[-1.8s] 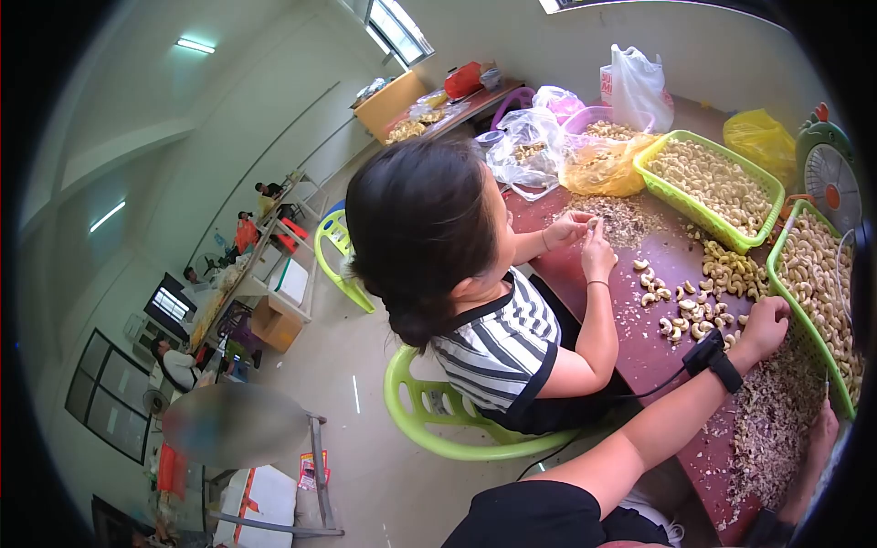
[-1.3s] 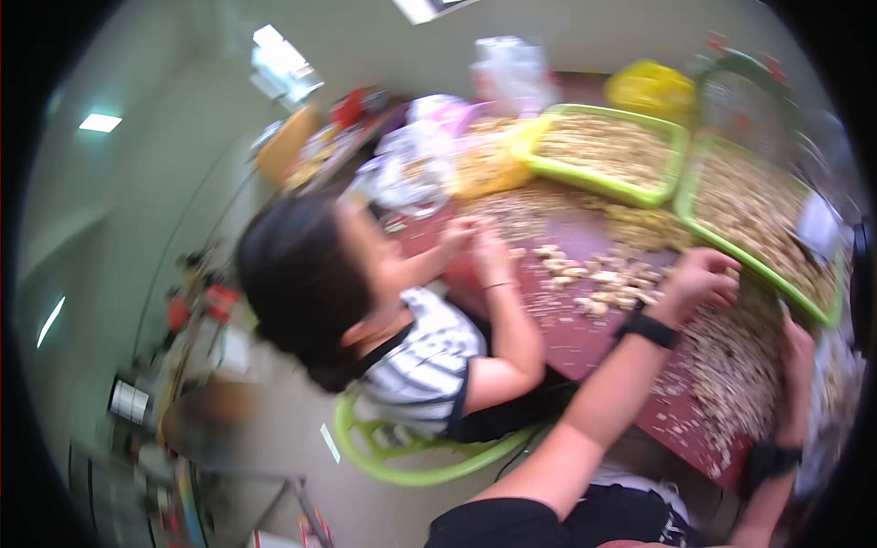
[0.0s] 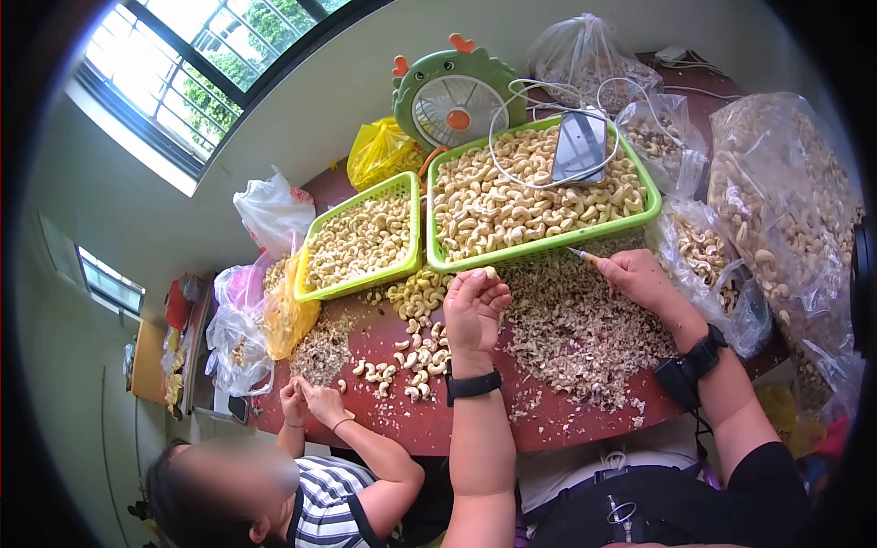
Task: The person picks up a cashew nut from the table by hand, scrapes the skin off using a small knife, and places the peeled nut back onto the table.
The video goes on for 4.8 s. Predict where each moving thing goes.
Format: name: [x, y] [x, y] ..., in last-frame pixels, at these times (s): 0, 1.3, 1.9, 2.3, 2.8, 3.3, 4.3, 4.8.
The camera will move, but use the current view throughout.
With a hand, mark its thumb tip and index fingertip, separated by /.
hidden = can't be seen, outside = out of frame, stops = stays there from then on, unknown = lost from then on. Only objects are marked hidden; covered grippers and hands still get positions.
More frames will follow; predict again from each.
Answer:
small knife: [586, 256] hidden [582, 273] [576, 275] [576, 274] [563, 278] [557, 294] [558, 292]
cashew nut: [491, 273] [707, 107] hidden hidden hidden hidden hidden hidden
left hand: [476, 274]/[481, 270] [706, 119]/[688, 91] [442, 291]/[429, 279] [432, 342]/[425, 337] [461, 304]/[461, 299] [528, 293]/[522, 283] [534, 296]/[528, 290] [536, 299]/[528, 291]
right hand: [600, 265]/[613, 285] [590, 292]/[603, 300] [597, 281]/[611, 292] [590, 281]/[607, 294] [591, 279]/[608, 292] [577, 282]/[591, 309] [567, 297]/[586, 316] [568, 298]/[585, 317]

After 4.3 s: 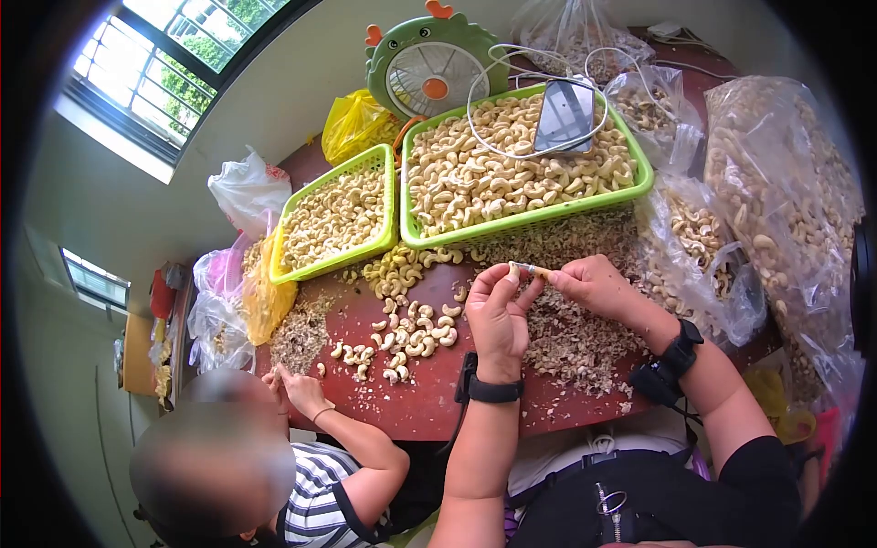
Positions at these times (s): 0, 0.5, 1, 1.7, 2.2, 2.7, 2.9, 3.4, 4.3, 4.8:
left hand: [514, 275]/[508, 269] [517, 278]/[508, 269] [515, 270]/[515, 258] [515, 274]/[515, 259] [517, 275]/[514, 260] [518, 274]/[521, 261] stops

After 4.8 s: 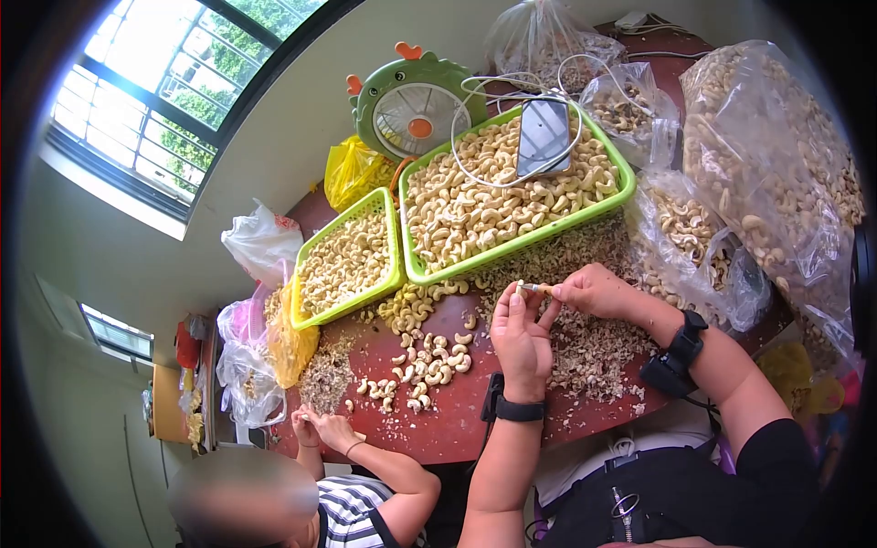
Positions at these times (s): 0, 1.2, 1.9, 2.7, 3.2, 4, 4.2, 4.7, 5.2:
small knife: [540, 288] [540, 290] [539, 290] [543, 283] [564, 241] [558, 270] [556, 278] [549, 280] [540, 282]
cashew nut: [521, 286] [522, 281] [520, 280] [528, 288] [532, 284] [537, 278] [539, 277] [533, 275] [527, 276]
left hand: [516, 297]/[520, 285] [522, 295]/[518, 275] [519, 295]/[515, 277] [524, 300]/[521, 285] [521, 299]/[516, 293] [533, 283]/[530, 274] [535, 286]/[532, 271] [532, 287]/[529, 268] [525, 287]/[524, 275]
right hand: [554, 291]/[568, 313] [552, 294]/[572, 312] [550, 295]/[567, 311] [558, 283]/[572, 309] [573, 237]/[594, 260] [573, 283]/[550, 274] [557, 277]/[572, 302] [560, 284]/[573, 301] [557, 289]/[575, 302]

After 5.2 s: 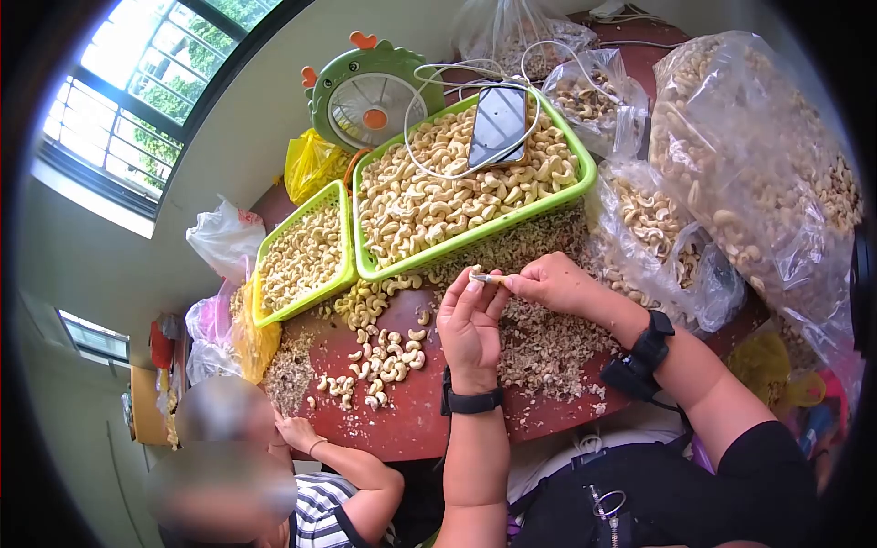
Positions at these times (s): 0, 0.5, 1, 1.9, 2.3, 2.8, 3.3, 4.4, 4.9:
small knife: [491, 278] [492, 281] [494, 281] [491, 283] [495, 279] [492, 284] [504, 260] hidden hidden
cashew nut: [476, 273] [476, 279] [475, 274] [472, 282] [472, 281] [470, 281] [454, 284] hidden hidden
left hand: [473, 285]/[472, 271] [475, 289]/[469, 277] [473, 288]/[466, 273] [475, 293]/[465, 281] [475, 292]/[463, 280] [472, 291]/[462, 281] [446, 292]/[450, 280] unknown
right hand: [508, 286]/[529, 298] [505, 289]/[528, 303] [507, 286]/[529, 306] [506, 289]/[528, 306] [507, 284]/[529, 305] [504, 287]/[525, 305] [517, 267]/[538, 291] unknown

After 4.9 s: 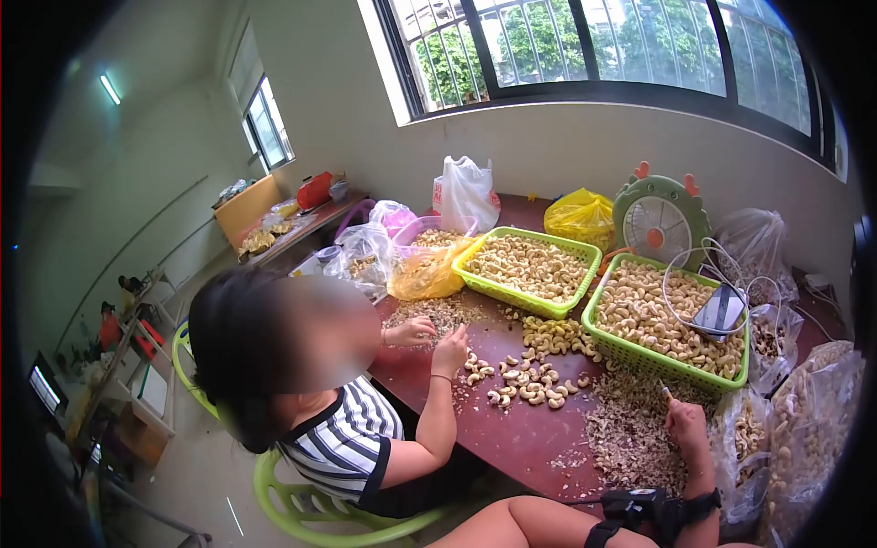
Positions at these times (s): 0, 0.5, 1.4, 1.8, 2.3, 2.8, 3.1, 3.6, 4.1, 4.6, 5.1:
pile of loose cashews: [556, 336] [556, 336] [556, 336] [556, 336] [541, 330] [540, 335] [533, 347] [553, 374] [534, 374] stops

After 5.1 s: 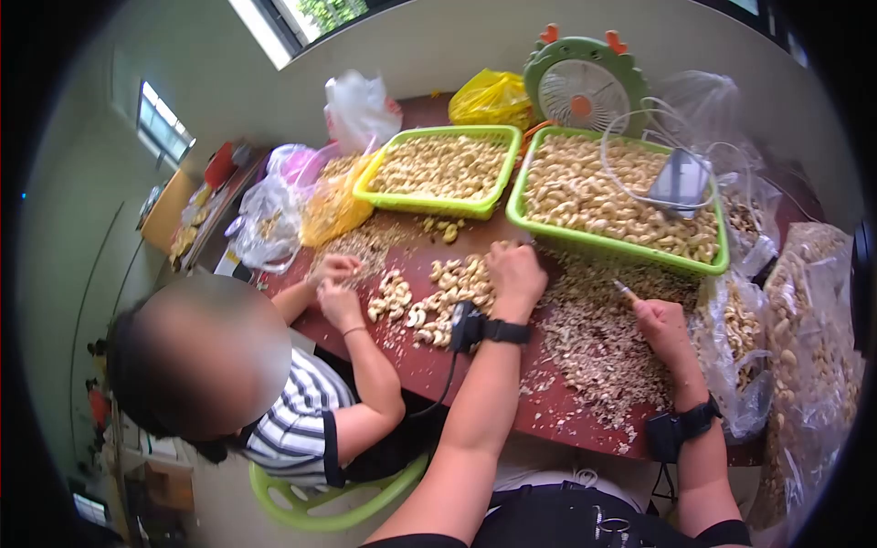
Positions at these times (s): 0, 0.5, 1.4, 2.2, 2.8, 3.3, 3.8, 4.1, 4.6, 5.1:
small knife: [626, 292] [631, 289] [625, 295] [625, 294] [626, 292] [624, 292] [628, 292] [628, 291] [622, 285] [597, 266]
cashew nut: hidden hidden [604, 274] [614, 282] [597, 270] [596, 263] [616, 273] [622, 275] [622, 268] [595, 252]
left hand: [532, 262]/[526, 257] [557, 258]/[549, 262] [603, 285]/[606, 259] [611, 292]/[615, 270] [591, 261]/[594, 267] [594, 271]/[594, 253] [613, 287]/[615, 258] [620, 287]/[623, 262] [618, 280]/[622, 256] [591, 267]/[596, 242]
right hand: [638, 303]/[644, 328] [642, 297]/[649, 320] [637, 307]/[641, 328] [637, 305]/[641, 332] [635, 303]/[641, 332] [636, 303]/[642, 332] [639, 301]/[642, 334] [638, 301]/[641, 333] [634, 296]/[630, 325] [610, 279]/[606, 307]

